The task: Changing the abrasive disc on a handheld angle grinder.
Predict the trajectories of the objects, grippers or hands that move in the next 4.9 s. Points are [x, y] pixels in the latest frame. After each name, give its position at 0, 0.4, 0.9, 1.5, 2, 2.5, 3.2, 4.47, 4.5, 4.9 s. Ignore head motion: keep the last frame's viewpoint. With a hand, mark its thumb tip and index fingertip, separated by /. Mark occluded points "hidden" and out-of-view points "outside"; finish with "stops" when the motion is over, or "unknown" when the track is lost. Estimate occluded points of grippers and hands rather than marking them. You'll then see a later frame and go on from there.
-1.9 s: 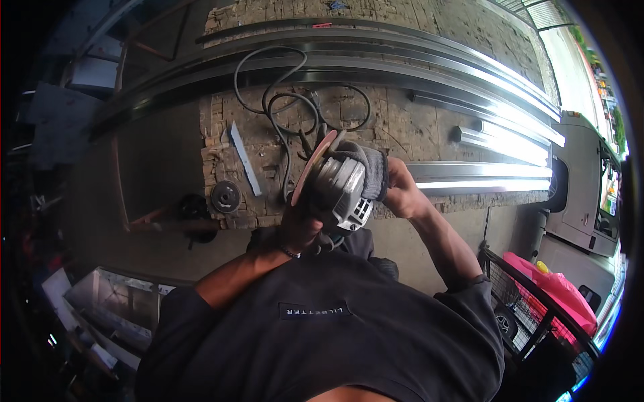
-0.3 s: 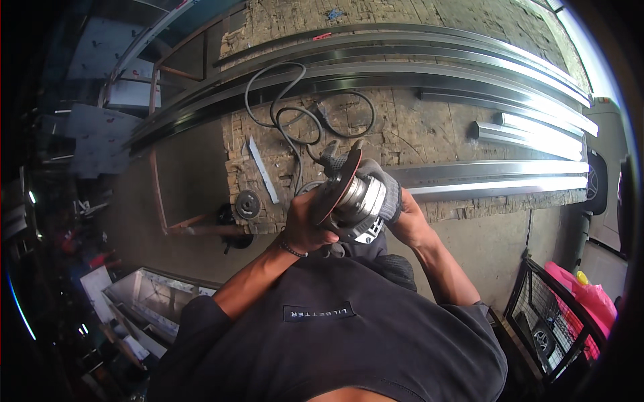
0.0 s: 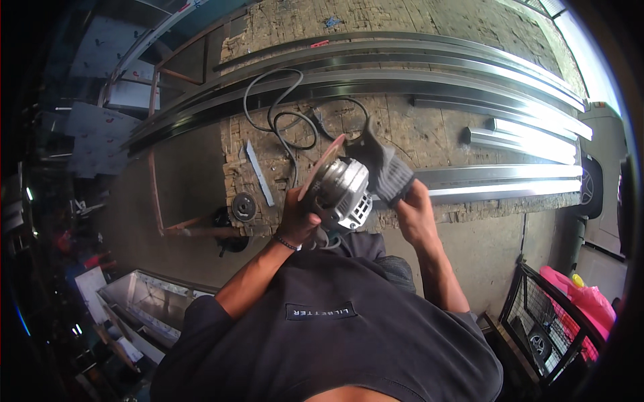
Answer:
teal and silver angle grinder: [340, 194] [307, 189] [287, 190] [290, 185] [284, 176] [275, 176] [275, 170] [277, 173] stops
grey knit work glove: [382, 166] [409, 138] [348, 141] [345, 139] [385, 181] [403, 145] [409, 177] [383, 149] stops
reddish abrasive disc: [321, 167] [278, 157] [253, 164] [256, 158] [246, 151] [239, 151] [235, 148] [235, 152] stops
left hand: [317, 221]/[328, 171] [280, 210]/[294, 165] [255, 216]/[276, 176] [254, 210]/[288, 176] [250, 200]/[279, 187] [242, 197]/[272, 180] [252, 197]/[259, 172] [246, 204]/[262, 189] [248, 204]/[262, 186] [260, 208]/[265, 181]
right hand: [384, 195]/[376, 176] [417, 168]/[407, 156] [379, 142]/[353, 129] [355, 140]/[343, 138] [409, 185]/[397, 180] [410, 170]/[403, 159] [424, 233]/[421, 228] [343, 168]/[336, 158] [344, 169]/[338, 159] [345, 174]/[336, 162]

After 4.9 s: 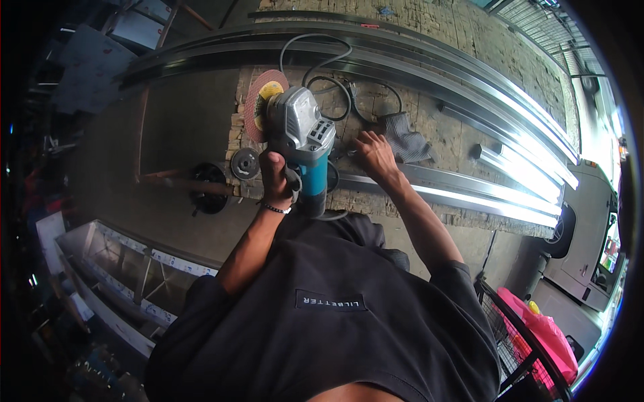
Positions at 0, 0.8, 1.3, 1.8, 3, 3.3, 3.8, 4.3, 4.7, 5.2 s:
teal and silver angle grinder: [304, 136] [354, 177] [371, 188] [377, 176] [396, 196] [405, 202] [395, 211] [401, 191] [428, 205] [418, 204]
grey knit work glove: [292, 181] [330, 214] [341, 184] [284, 137] [334, 128] [428, 192] [430, 172] [315, 118] [338, 133] [338, 133]
reddish abrasive disc: [265, 105] [329, 153] [350, 165] [382, 133] [380, 172] [380, 170] [382, 166] [383, 163] [423, 187] [415, 191]
left hand: [276, 167]/[281, 140] [329, 202]/[335, 137] [349, 212]/[351, 160] [273, 120]/[270, 137] [325, 145]/[321, 106] [411, 247]/[431, 166] [420, 147]/[415, 139] [305, 98]/[312, 105] [402, 226]/[458, 193] [390, 239]/[442, 137]
right hand: [360, 154]/[354, 141] [381, 160]/[335, 153] [396, 177]/[346, 160] [414, 161]/[379, 146] [422, 186]/[388, 168] [425, 197]/[387, 177] [420, 185]/[384, 167] [424, 187]/[396, 175] [452, 194]/[413, 172] [444, 193]/[409, 176]

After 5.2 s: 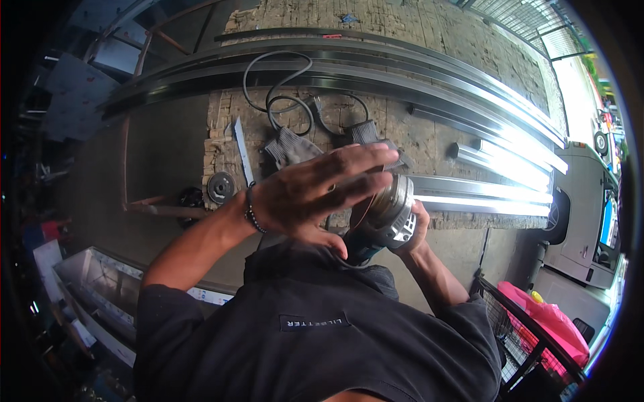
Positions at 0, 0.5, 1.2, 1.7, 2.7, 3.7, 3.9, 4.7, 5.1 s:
teal and silver angle grinder: [386, 215] [379, 226] [379, 231] [378, 242] [314, 300] [295, 306] [297, 307] [286, 281] [283, 271]
reddish abrasive disc: [364, 206] [349, 212] [345, 208] [332, 242] [276, 283] [260, 284] [263, 284] [256, 255] [264, 243]
left hand: [349, 257]/[384, 146] [343, 269]/[377, 162] [337, 279]/[367, 142] [342, 289]/[368, 166] [260, 347]/[304, 244] [234, 339]/[280, 258] [240, 332]/[286, 258] [262, 271]/[256, 231] [285, 293]/[260, 246]
right hand: [413, 200]/[376, 187] [403, 215]/[358, 199] [403, 217]/[362, 202] [400, 226]/[356, 212] [329, 308]/[309, 272] [310, 324]/[297, 281] [311, 325]/[298, 281] [293, 299]/[291, 264] [289, 279]/[293, 256]

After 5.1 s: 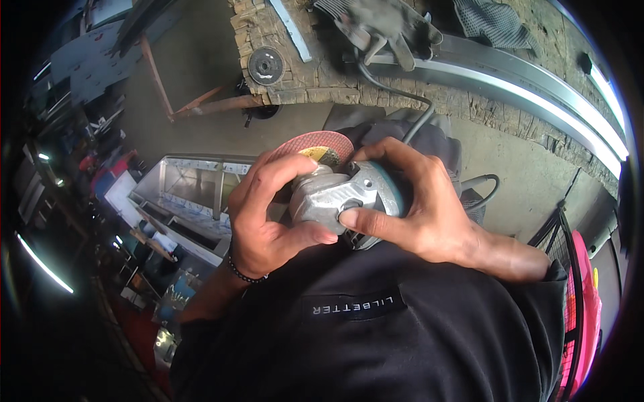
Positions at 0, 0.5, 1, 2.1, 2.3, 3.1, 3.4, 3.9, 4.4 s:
teal and silver angle grinder: [344, 201] [351, 210] [345, 181] [350, 185] [342, 197] [327, 170] [314, 196] [329, 177] [352, 141]
reddish abrasive disc: [312, 154] [311, 169] [299, 111] [279, 63] [270, 89] [242, 55] [212, 92] [236, 75] [280, 35]
left hand: [342, 243]/[304, 160] [341, 249]/[304, 184] [350, 250]/[271, 125] [378, 303]/[225, 156] [368, 318]/[213, 189] [347, 324]/[181, 161] [324, 334]/[162, 188] [333, 318]/[172, 163] [376, 265]/[238, 98]
right hand: [352, 217]/[364, 169] [372, 260]/[373, 170] [404, 208]/[411, 140] [428, 211]/[458, 111] [429, 214]/[455, 112] [417, 196]/[444, 96] [423, 197]/[453, 97] [421, 190]/[453, 90] [422, 177]/[452, 81]

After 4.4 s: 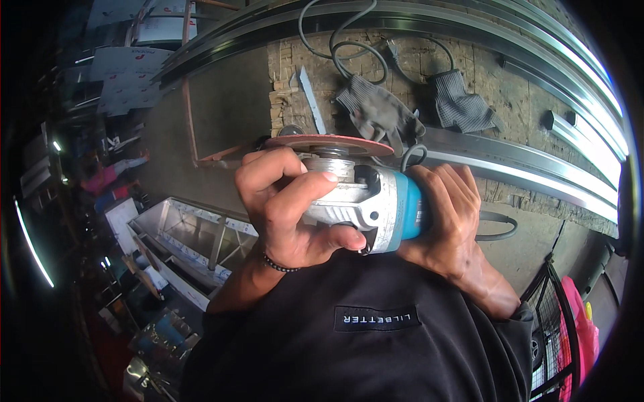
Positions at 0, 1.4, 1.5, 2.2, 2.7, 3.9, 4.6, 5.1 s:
teal and silver angle grinder: [357, 203] [371, 190] [373, 187] [398, 208] [405, 195] [411, 160] [422, 151] [460, 173]
reddish abrasive disc: [329, 145] [345, 141] [348, 138] [378, 146] [401, 142] [416, 72] [412, 84] [482, 108]
left hand: [367, 255]/[323, 179] [363, 192]/[346, 143] [374, 199]/[350, 140] [408, 219]/[390, 155] [355, 238]/[338, 160] [432, 224]/[389, 133] [427, 205]/[386, 143] [453, 228]/[430, 151]
right hand: [398, 230]/[412, 171] [374, 199]/[402, 165] [377, 198]/[401, 165] [394, 224]/[413, 203] [403, 218]/[417, 182] [430, 202]/[460, 168] [457, 159]/[420, 128] [511, 180]/[434, 137]

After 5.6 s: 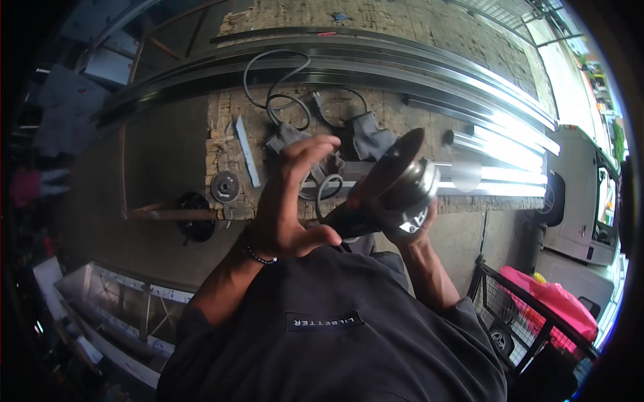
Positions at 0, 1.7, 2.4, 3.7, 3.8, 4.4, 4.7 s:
teal and silver angle grinder: [397, 203] [348, 242] [336, 259] [251, 281] [263, 283] [330, 269] [357, 265]
reddish abrasive disc: [392, 166] [308, 229] [284, 263] [232, 269] [200, 274] [309, 257] [330, 255]
left hand: [344, 246]/[328, 145] [308, 301]/[325, 180] [296, 322]/[287, 212] [184, 322]/[201, 223] [198, 324]/[203, 241] [288, 313]/[298, 189] [320, 314]/[348, 202]
right hand: [433, 186]/[382, 177] [365, 235]/[326, 230] [350, 251]/[317, 245] [259, 283]/[241, 266] [268, 281]/[248, 263] [346, 266]/[302, 253] [369, 258]/[320, 246]

